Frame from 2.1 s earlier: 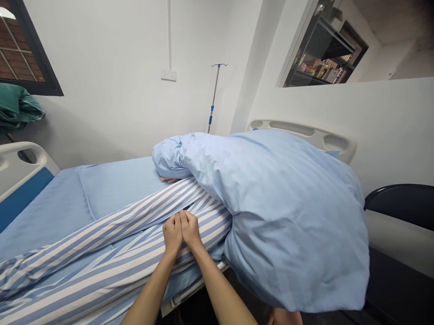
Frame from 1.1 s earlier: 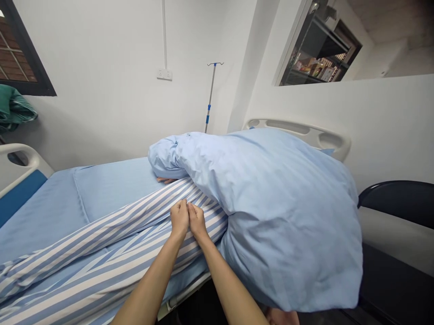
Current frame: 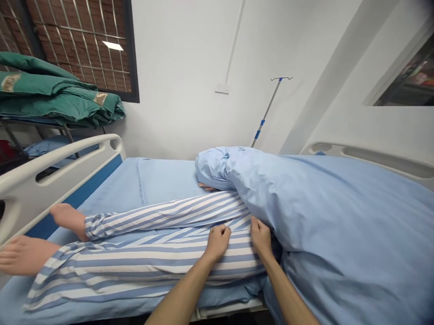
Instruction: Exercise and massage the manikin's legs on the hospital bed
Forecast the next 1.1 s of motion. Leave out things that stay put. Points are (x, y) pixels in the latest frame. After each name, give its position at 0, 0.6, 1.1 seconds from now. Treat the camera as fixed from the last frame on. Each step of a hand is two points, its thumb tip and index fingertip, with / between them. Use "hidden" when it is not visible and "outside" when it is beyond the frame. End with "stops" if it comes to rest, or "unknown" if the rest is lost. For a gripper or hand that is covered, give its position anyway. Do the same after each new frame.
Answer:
left hand: (226, 227)/(224, 238) (116, 233)/(110, 246) (116, 237)/(116, 245)
right hand: (253, 218)/(252, 229) (249, 219)/(248, 230) (229, 219)/(233, 228)

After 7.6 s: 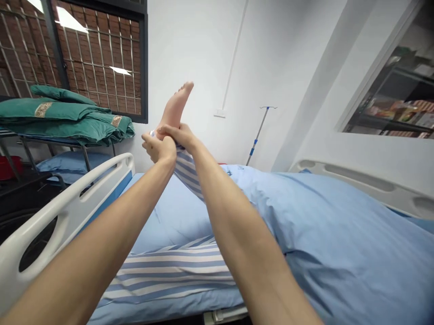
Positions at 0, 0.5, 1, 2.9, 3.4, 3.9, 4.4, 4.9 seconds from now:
manikin's right leg in striped pajamas: (192, 177) (175, 204) (165, 212) (168, 229) stops
manikin's left leg in striped pajamas: (180, 273) (180, 273) (180, 273) (184, 265) (185, 242) (189, 248) (213, 247) (208, 246)
right hand: (160, 129)/(162, 130) (115, 190)/(124, 184) (110, 223)/(121, 213) (107, 276)/(119, 258) (115, 276)/(119, 256) (104, 281)/(113, 255) (117, 212)/(129, 195) (122, 207)/(134, 190)

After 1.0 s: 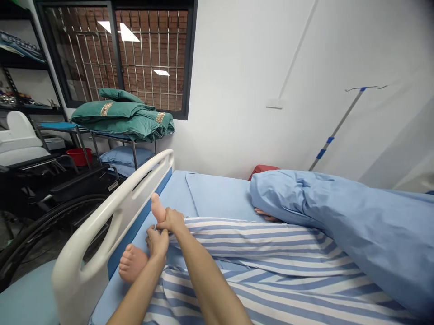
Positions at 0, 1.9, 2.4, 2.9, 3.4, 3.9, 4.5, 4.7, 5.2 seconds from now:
manikin's right leg in striped pajamas: (234, 238) (248, 273) stops
manikin's left leg in striped pajamas: (254, 301) outside (257, 286) (286, 319) hidden hidden outside outside outside
right hand: (156, 228)/(166, 215) (154, 297)/(165, 273) (162, 298)/(165, 269) (152, 309)/(160, 271) (201, 260)/(206, 219) (205, 246)/(212, 210) (152, 309)/(161, 273) (154, 309)/(161, 275) (150, 315)/(161, 274)

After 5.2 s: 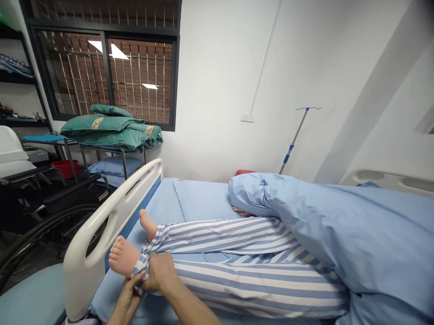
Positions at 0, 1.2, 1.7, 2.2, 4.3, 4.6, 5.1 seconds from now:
manikin's left leg in striped pajamas: (225, 286) (235, 259) (224, 286) (225, 288) (225, 287) (223, 286) (219, 283)
left hand: (147, 269)/(143, 264) (164, 221)/(160, 217) unknown
right hand: (144, 286)/(152, 259) (160, 238)/(166, 216) (151, 286)/(156, 263) (150, 286)/(155, 262) (145, 283)/(151, 259) (145, 280)/(151, 258) (169, 280)/(173, 250)

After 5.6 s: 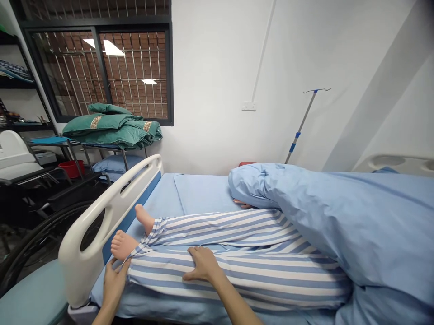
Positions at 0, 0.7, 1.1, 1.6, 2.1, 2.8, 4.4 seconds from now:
left hand: (130, 258)/(119, 257) (170, 244)/(171, 243) (170, 250)/(171, 250) (170, 246)/(172, 246) (171, 241)/(170, 243) (170, 245)/(171, 247) (168, 242)/(169, 247)
right hand: (184, 281)/(189, 254) (184, 276)/(192, 255) (185, 275)/(191, 254) (184, 275)/(190, 254) (183, 271)/(189, 253) (152, 229)/(153, 217) (141, 226)/(145, 211)

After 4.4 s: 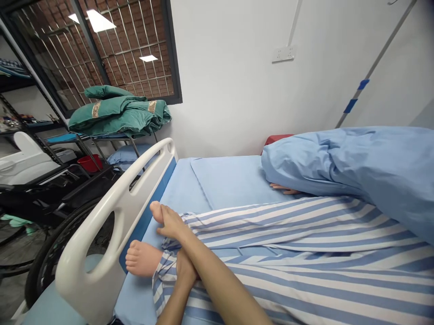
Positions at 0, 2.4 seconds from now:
manikin's right leg in striped pajamas: (248, 226) (272, 178)
left hand: (196, 249)/(198, 253) (226, 217)/(222, 209)
right hand: (159, 230)/(161, 209) (282, 201)/(275, 195)

